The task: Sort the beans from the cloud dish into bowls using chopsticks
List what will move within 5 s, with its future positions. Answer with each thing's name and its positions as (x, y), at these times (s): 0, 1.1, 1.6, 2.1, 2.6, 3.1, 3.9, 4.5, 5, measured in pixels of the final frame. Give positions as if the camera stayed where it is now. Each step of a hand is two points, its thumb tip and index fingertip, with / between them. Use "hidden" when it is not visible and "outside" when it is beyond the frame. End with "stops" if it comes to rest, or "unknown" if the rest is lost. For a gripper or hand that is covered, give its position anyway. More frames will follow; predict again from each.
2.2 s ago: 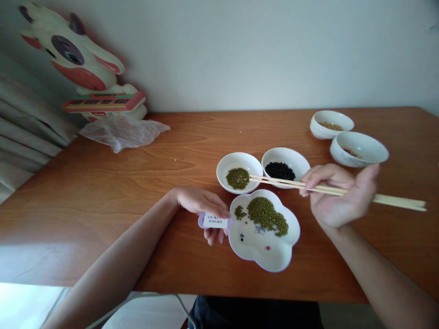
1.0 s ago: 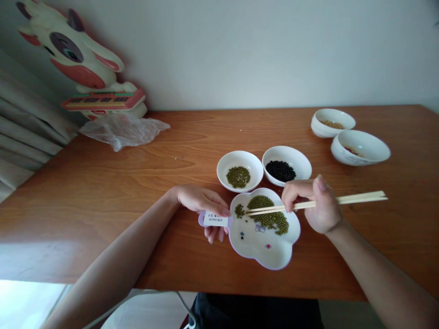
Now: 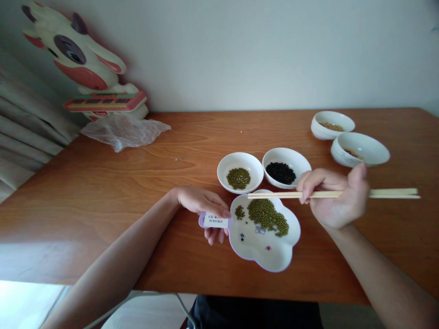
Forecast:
pair of wooden chopsticks: (329, 194) (313, 211) (336, 189) (319, 202) (311, 209) (308, 210) (310, 209) (308, 210) (314, 210)
right hand: (364, 163)/(309, 198) (319, 185)/(292, 226) (385, 161)/(318, 188) (336, 171)/(298, 213) (320, 188)/(289, 219) (315, 188)/(286, 220) (317, 187)/(286, 220) (317, 189)/(284, 221) (324, 186)/(289, 221)

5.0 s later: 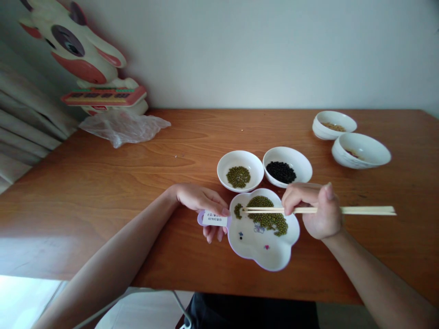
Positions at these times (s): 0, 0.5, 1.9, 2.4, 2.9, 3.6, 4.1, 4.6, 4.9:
pair of wooden chopsticks: (313, 210) (332, 192) (325, 207) (339, 192) (312, 203) (308, 206) (307, 208) (328, 204) (333, 190)
right hand: (325, 186)/(289, 221) (377, 165)/(313, 187) (354, 179)/(300, 215) (388, 168)/(320, 190) (325, 176)/(289, 213) (316, 182)/(286, 215) (314, 184)/(283, 217) (368, 175)/(306, 210) (371, 166)/(312, 185)

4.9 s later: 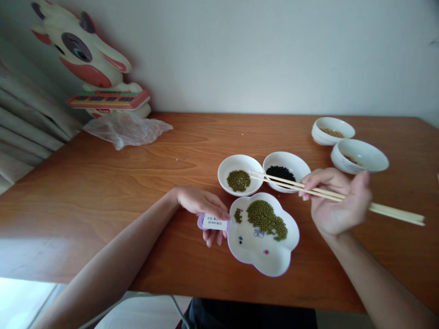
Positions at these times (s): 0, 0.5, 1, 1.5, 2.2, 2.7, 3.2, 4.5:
pair of wooden chopsticks: (332, 196) (307, 212) (306, 213) (323, 210) (332, 203) (308, 210) (305, 213) (303, 217)
right hand: (369, 172)/(311, 190) (317, 187)/(286, 222) (313, 191)/(284, 223) (351, 180)/(302, 218) (369, 173)/(310, 206) (317, 185)/(285, 217) (313, 191)/(281, 219) (311, 200)/(280, 222)

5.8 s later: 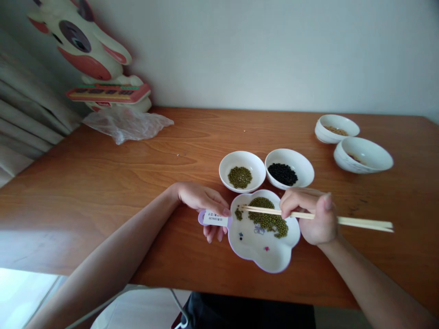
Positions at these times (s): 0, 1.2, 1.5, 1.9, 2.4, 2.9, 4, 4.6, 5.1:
right hand: (325, 198)/(286, 225) (325, 194)/(286, 222) (322, 196)/(285, 222) (318, 194)/(284, 222) (319, 198)/(283, 222) (321, 198)/(284, 222) (322, 199)/(284, 223) (315, 197)/(285, 223) (316, 197)/(285, 223)

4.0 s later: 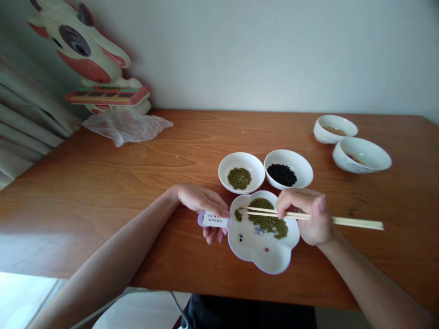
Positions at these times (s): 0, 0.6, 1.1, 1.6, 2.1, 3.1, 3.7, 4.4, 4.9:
pair of wooden chopsticks: (307, 217) (307, 217) (308, 217) (310, 217) (306, 216) (326, 195) (315, 187) (319, 201) (322, 214)
right hand: (320, 200)/(283, 224) (313, 198)/(284, 224) (314, 198)/(284, 224) (317, 195)/(286, 224) (312, 193)/(285, 224) (382, 168)/(315, 199) (340, 167)/(333, 196) (325, 171)/(295, 209) (328, 192)/(295, 225)

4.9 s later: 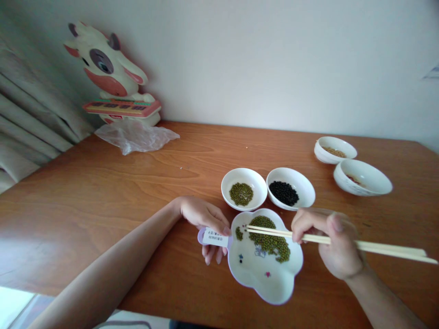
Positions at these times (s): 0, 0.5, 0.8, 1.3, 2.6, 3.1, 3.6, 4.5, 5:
pair of wooden chopsticks: (327, 240) (321, 253) (316, 252) (315, 252) (309, 247) (317, 243) (314, 245) (343, 233) (318, 242)
right hand: (331, 218)/(299, 249) (326, 234)/(293, 256) (314, 230)/(292, 254) (317, 233)/(292, 255) (315, 232)/(287, 253) (323, 224)/(294, 249) (318, 228)/(289, 249) (412, 217)/(334, 236) (329, 217)/(297, 251)

